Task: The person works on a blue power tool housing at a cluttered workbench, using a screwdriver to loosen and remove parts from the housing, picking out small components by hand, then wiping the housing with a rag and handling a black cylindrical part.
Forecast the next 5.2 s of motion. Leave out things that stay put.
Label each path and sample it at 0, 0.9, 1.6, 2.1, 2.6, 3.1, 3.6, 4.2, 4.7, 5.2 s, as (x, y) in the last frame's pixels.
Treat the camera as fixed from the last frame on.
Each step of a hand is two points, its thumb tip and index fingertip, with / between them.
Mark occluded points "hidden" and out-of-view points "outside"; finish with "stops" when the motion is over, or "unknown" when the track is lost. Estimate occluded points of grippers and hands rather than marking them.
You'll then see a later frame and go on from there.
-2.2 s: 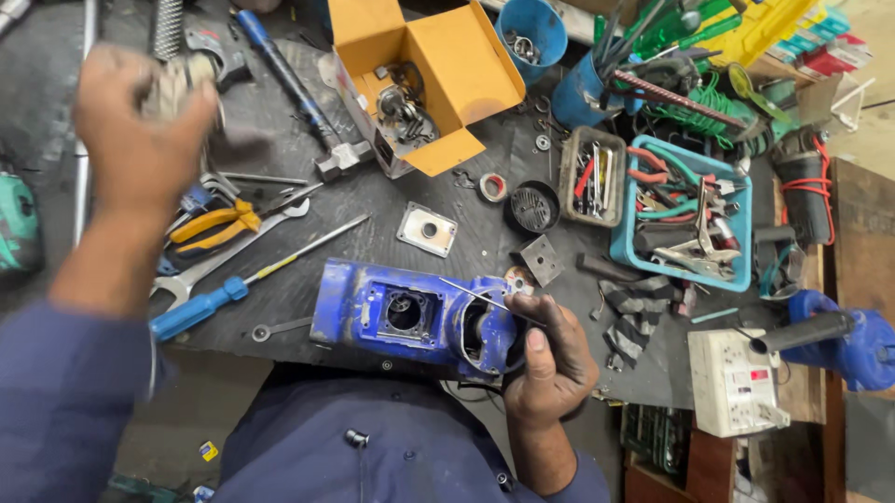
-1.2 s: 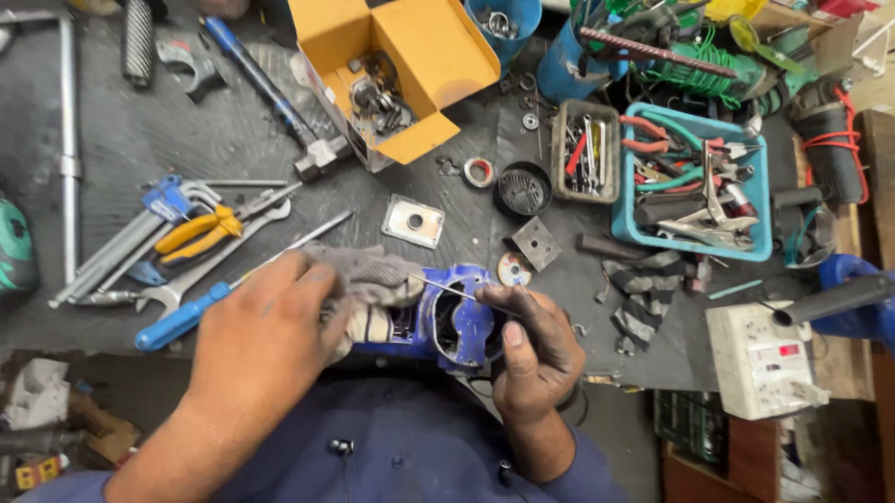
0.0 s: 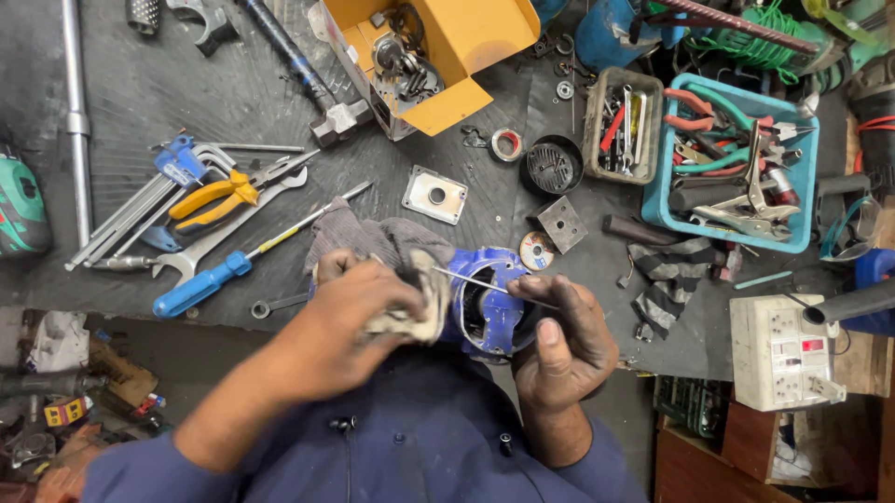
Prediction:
blue power tool housing: (461, 305) (440, 301) (376, 311) (376, 311) (376, 311) (376, 311) (376, 311) (435, 300) (436, 310) (421, 317)
grey and cream rag: (392, 272) (391, 271) (110, 252) outside (81, 296) (64, 416) (11, 316) (362, 269) (355, 287) (363, 285)
long steel hex key: (478, 282) (515, 268) hidden hidden (224, 118) stops
left hand: (398, 335)/(404, 301) (364, 296)/(375, 270) (120, 260)/(103, 215) outside (66, 435)/(160, 339) (102, 387)/(121, 355) (51, 267)/(48, 221) (376, 295)/(356, 254) (369, 316)/(336, 282) (368, 321)/(349, 296)
right hand: (550, 322)/(563, 277) (568, 315)/(584, 264) (153, 248)/(118, 189) outside (109, 200)/outside (133, 438)/(89, 380) outside/(639, 449) (621, 304)/(564, 273) (603, 303)/(551, 310) (571, 350)/(540, 347)

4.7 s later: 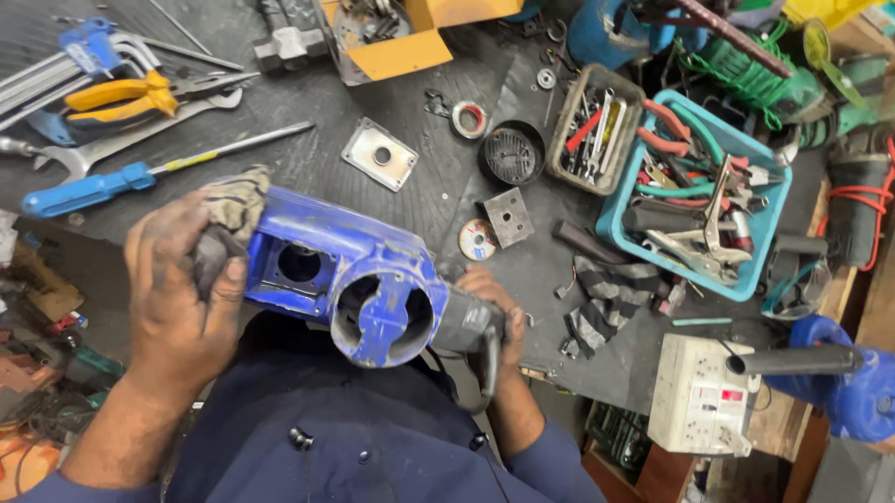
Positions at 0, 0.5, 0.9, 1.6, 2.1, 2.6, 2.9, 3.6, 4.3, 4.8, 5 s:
blue power tool housing: (336, 272) (319, 276) (274, 300) (256, 249) (264, 224) stops
grey and cream rag: (231, 221) (247, 224) (173, 294) (160, 262) (200, 314) (499, 328) (458, 281) (381, 252) outside (88, 101) (357, 275)
left hand: (245, 258)/(205, 208) (243, 263)/(217, 227) (192, 313)/(157, 298) (159, 275)/(166, 247) (166, 302)/(180, 267) (456, 418)/(547, 411) (443, 353)/(480, 302) (330, 393)/(334, 361) outside (152, 176)/(145, 116) (324, 286)/(377, 266)
right hand: (514, 304)/(465, 302) (475, 347)/(447, 338) (429, 346)/(410, 350) (425, 266)/(423, 254) (304, 459)/(342, 425) (543, 297)/(525, 262) (487, 313)/(497, 253) (368, 239)/(367, 204) outside/(9, 405) (319, 501)/(332, 422) (380, 474)/(389, 407)

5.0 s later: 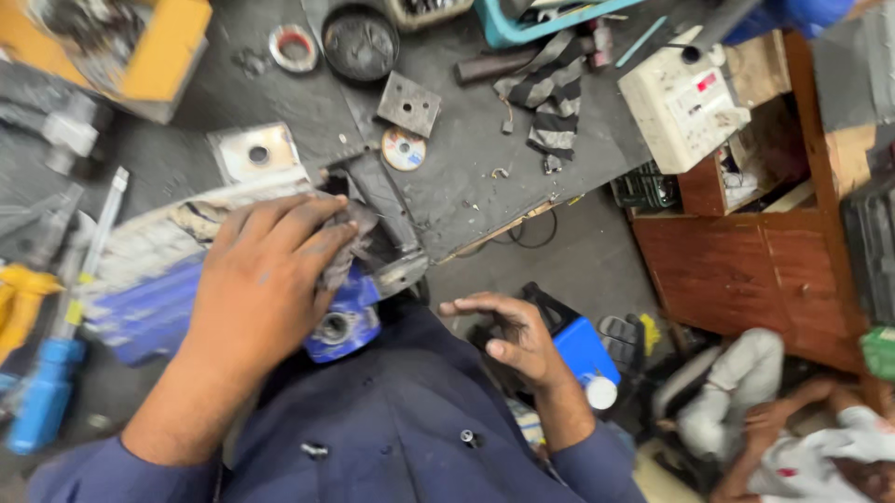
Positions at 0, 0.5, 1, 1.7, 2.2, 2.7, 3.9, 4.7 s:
grey and cream rag: (343, 240) (273, 233) (327, 259) (481, 143) (502, 151) stops
screwdriver with dark cloth-wrapped handle: hidden hidden hidden hidden outside hidden (380, 33) (385, 7)
left hand: (326, 270)/(346, 219) (242, 264)/(261, 220) (322, 305)/(333, 256) (478, 187)/(445, 108) (334, 212)/(319, 183) (323, 244)/(310, 214) (381, 135)/(380, 114) unknown
right hand: (492, 351)/(459, 307) (516, 243)/(493, 225) (538, 167)/(468, 175) (497, 187)/(493, 143) outside unknown

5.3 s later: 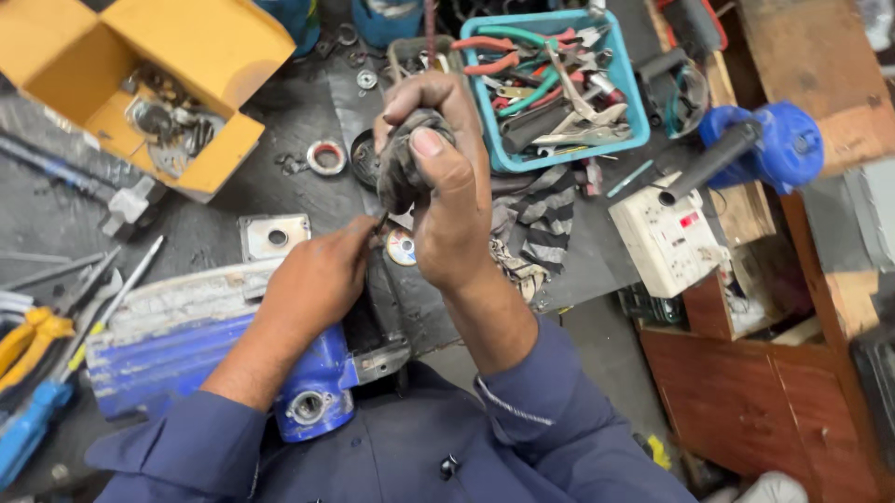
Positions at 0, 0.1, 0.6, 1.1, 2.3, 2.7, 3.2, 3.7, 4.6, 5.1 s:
screwdriver with dark cloth-wrapped handle: (406, 161) (412, 169) (388, 120) (426, 114) (373, 135) (347, 167) (379, 136) (336, 150) (362, 116) (355, 150)
left hand: (368, 248)/(371, 222) (369, 252)/(369, 229) (375, 242)/(372, 213) (395, 220)/(454, 147) (281, 89)/(291, 86) (341, 222)/(347, 212) (350, 213)/(354, 192) (343, 224)/(357, 208) (395, 156)/(321, 33) (411, 121)/(309, 91)
right hand: (417, 138)/(383, 133) (430, 116)/(374, 128) (482, 46)/(355, 120) (393, 129)/(372, 90) (347, 211)/(318, 163) (354, 146)/(308, 148) (359, 170)/(357, 115) (385, 167)/(367, 138) (367, 167)/(350, 127) (342, 191)/(336, 152)

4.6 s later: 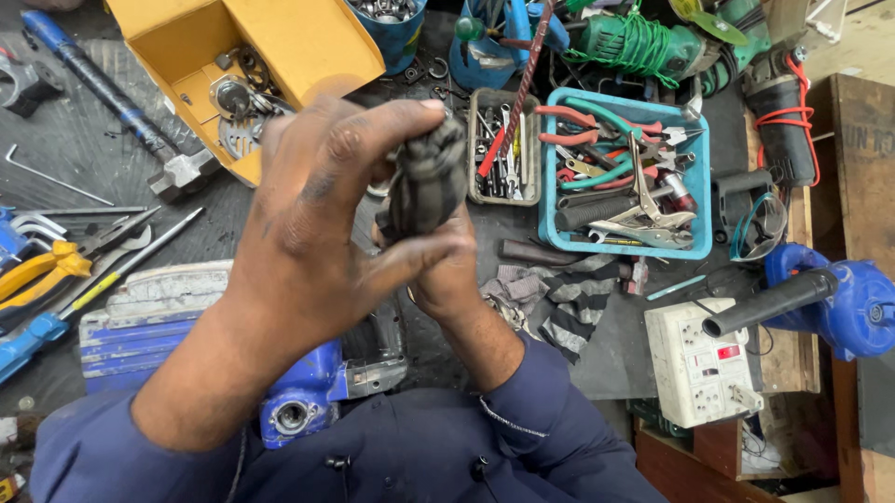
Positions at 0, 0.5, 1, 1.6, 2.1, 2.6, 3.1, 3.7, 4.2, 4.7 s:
screwdriver with dark cloth-wrapped handle: (427, 179) (409, 207) (424, 199) (376, 181) (432, 201) (426, 197) (423, 197) (406, 197) (243, 220) (107, 299)
left hand: (445, 240)/(411, 113) (473, 214)/(380, 161) (438, 244)/(434, 121) (433, 258)/(393, 86) (406, 268)/(419, 127) (404, 239)/(398, 219) (397, 239)/(403, 220) (397, 244)/(385, 210) (363, 251)/(360, 236) (272, 278)/(278, 274)
right hand: (415, 221)/(412, 172) (384, 232)/(391, 191) (427, 226)/(403, 176) (371, 242)/(382, 208) (400, 241)/(387, 231) (393, 256)/(399, 239) (391, 259)/(394, 246) (393, 268)/(389, 247) (385, 264)/(383, 247) (380, 260)/(375, 249)

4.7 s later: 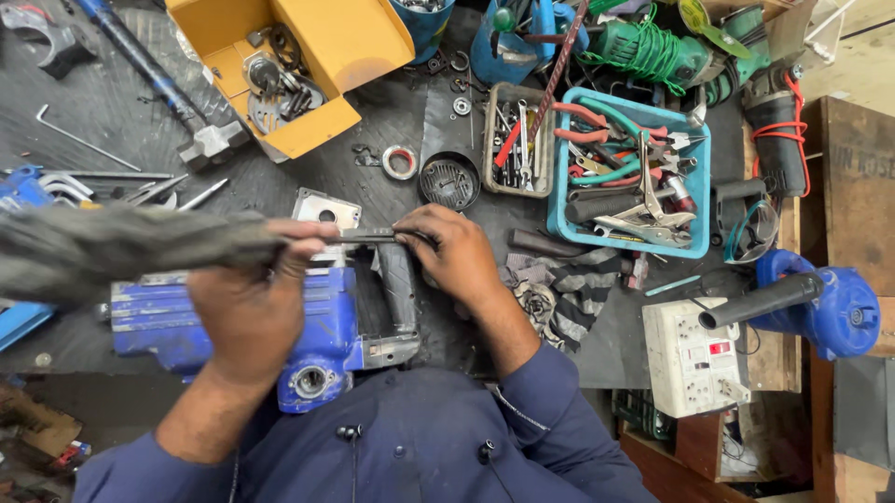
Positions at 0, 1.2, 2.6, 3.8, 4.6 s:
blue power tool housing: (224, 319) (224, 319) (222, 307) (236, 295) (243, 288)
screwdriver with dark cloth-wrapped handle: (154, 249) (290, 263) (480, 348) (499, 305) (498, 350)
left hand: (314, 237)/(319, 234) (385, 294)/(387, 283) (340, 316)/(346, 281) (314, 323)/(319, 306) (300, 302)/(296, 287)
right hand: (401, 237)/(397, 225) (495, 297)/(493, 283) (523, 337)/(477, 316) (509, 327)/(494, 264) (516, 380)/(487, 296)

